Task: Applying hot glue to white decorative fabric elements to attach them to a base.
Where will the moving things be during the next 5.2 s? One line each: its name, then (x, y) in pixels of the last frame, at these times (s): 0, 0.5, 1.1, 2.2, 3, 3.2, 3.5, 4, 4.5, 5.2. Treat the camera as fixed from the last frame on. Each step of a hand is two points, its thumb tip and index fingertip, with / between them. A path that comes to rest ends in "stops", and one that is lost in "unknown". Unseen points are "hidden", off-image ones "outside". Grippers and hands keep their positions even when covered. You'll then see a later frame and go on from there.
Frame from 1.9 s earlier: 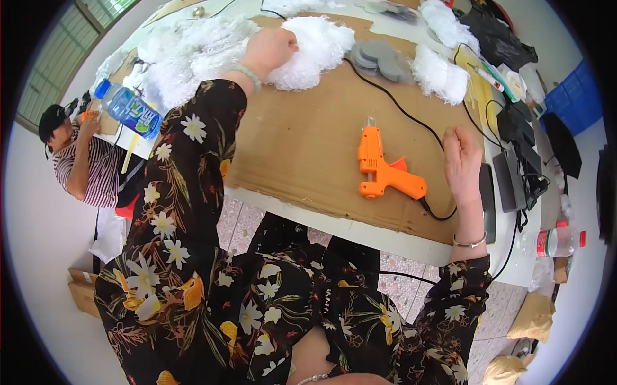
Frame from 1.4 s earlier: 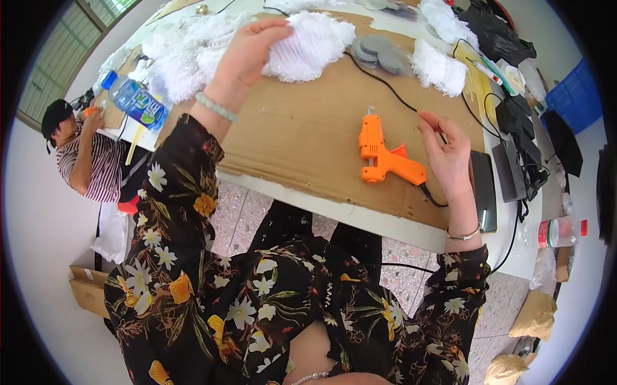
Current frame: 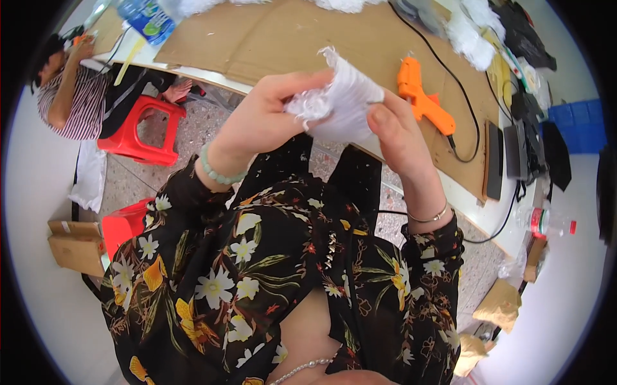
white fluffy two-lobed fabric piece: (339, 100) (324, 146) (318, 65) (320, 61) (319, 57) (323, 57) (329, 45) (346, 58) (338, 55) (347, 63)
left hand: (316, 118)/(335, 87) (281, 145)/(300, 111) (283, 43)/(309, 19) (299, 76)/(303, 62) (296, 24)/(303, 16) (304, 22)/(310, 16) (325, 68)/(336, 59) (337, 81)/(348, 64) (326, 78)/(336, 67) (331, 66)/(344, 60)
right hand: (358, 109)/(340, 91) (353, 152)/(357, 133) (380, 68)/(388, 43) (358, 58)/(365, 63) (341, 74)/(337, 72) (351, 72)/(345, 65) (361, 70)/(357, 60) (388, 64)/(381, 49) (368, 71)/(365, 66) (418, 66)/(412, 53)

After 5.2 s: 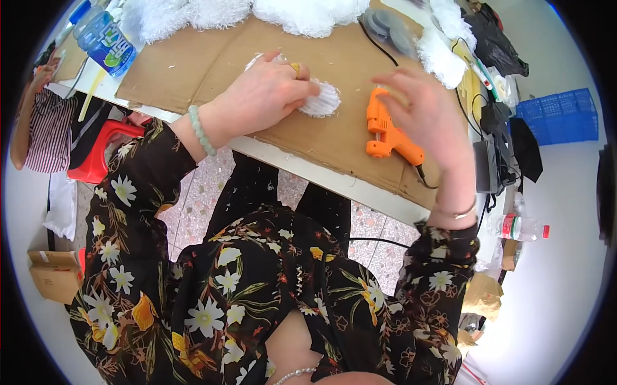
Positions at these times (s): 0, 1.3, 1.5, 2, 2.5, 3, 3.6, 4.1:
white fluffy two-lobed fabric piece: (313, 94) (295, 89) stops
left hand: (297, 95)/(311, 88) (250, 25)/(272, 29) (256, 33)/(279, 27) (262, 63)/(272, 59) (273, 74)/(283, 68) (274, 77)/(281, 66) (253, 84)/(258, 70) (256, 81)/(262, 73)
right hand: (387, 95)/(382, 80) (402, 58)/(397, 50) (361, 74)/(357, 63) (361, 123)/(352, 110) (358, 130)/(347, 119) (342, 130)/(334, 112) stops

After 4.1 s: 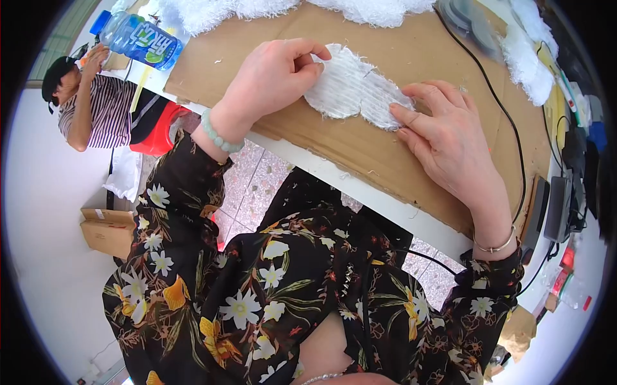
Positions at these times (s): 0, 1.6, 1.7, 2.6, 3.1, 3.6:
left hand: (313, 66)/(319, 58) (351, 146)/(378, 111) (352, 146)/(379, 111) (354, 131)/(377, 100) (348, 123)/(370, 93) (337, 108)/(368, 86)
right hand: (410, 130)/(403, 110) (410, 122)/(398, 100) (410, 122)/(397, 100) (439, 98)/(412, 82) (431, 108)/(406, 91) (406, 127)/(378, 110)

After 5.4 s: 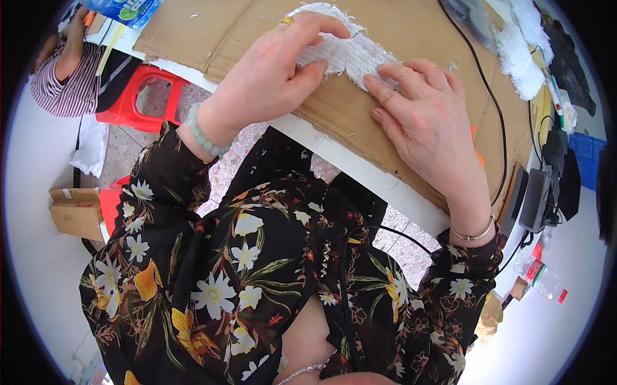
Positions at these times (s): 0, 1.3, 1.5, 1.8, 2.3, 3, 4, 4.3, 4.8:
orange hot glue gun: (476, 146) (476, 146) (476, 146) (476, 146) (476, 146) (476, 146) (455, 116) (451, 108) (506, 116)
left hand: (325, 61)/(344, 37) (187, 77)/(191, 70) (200, 73)/(204, 62) (310, 60)/(327, 35) (332, 73)/(344, 49) (347, 73)/(361, 50) (348, 63)/(360, 42) (350, 65)/(363, 44) (351, 68)/(359, 47)
right hand: (386, 110)/(375, 82) (389, 104)/(379, 80) (388, 103)/(378, 80) (388, 101)/(378, 78) (394, 38)/outside (382, 20)/outside (466, 150)/(475, 113) (467, 131)/(467, 100) (506, 145)/(497, 104)

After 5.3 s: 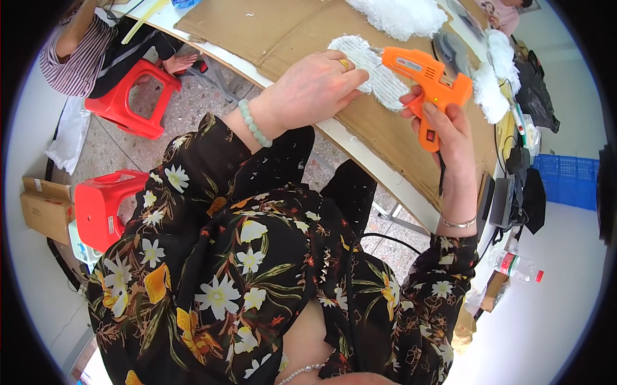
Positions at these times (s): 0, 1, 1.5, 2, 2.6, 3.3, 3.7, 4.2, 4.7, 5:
orange hot glue gun: (433, 85) (417, 67) (419, 68) (414, 58) (427, 71) (427, 76) (436, 85) (430, 80) (437, 83) (433, 78)
left hand: (357, 92)/(356, 81) (356, 91)/(348, 89) (356, 91)/(348, 90) (353, 94)/(354, 86) (353, 92)/(347, 90) (353, 92)/(354, 84) (352, 92)/(351, 87) (358, 98)/(357, 85) (370, 101)/(357, 89) (367, 100)/(357, 87)
right hand: (429, 104)/(415, 86) (414, 85)/(410, 79) (418, 86)/(415, 82) (414, 76)/(410, 73) (428, 92)/(423, 88) (430, 99)/(425, 90) (437, 108)/(435, 95) (431, 96)/(424, 93) (435, 90)/(431, 100) (428, 82)/(424, 94)

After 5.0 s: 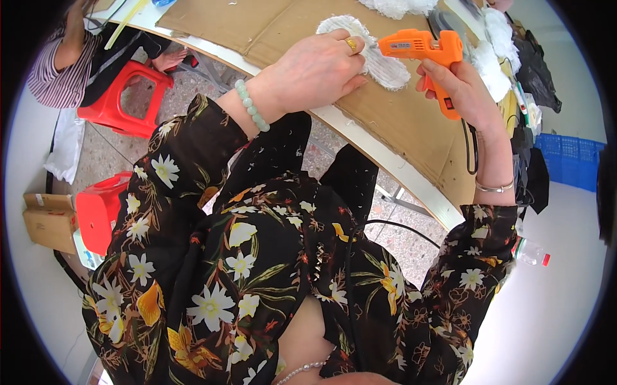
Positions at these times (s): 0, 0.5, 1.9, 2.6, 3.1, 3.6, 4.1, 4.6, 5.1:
orange hot glue gun: (431, 54) (432, 54) (457, 81) (456, 88) (454, 90) (458, 87) (454, 89) stops
right hand: (426, 59)/(422, 72) (424, 60)/(430, 82) (451, 92)/(456, 110) (452, 97)/(455, 113) (452, 100)/(451, 110) (452, 99)/(453, 107) (452, 104)/(448, 103) (447, 106)/(446, 106) (447, 109)/(446, 107)

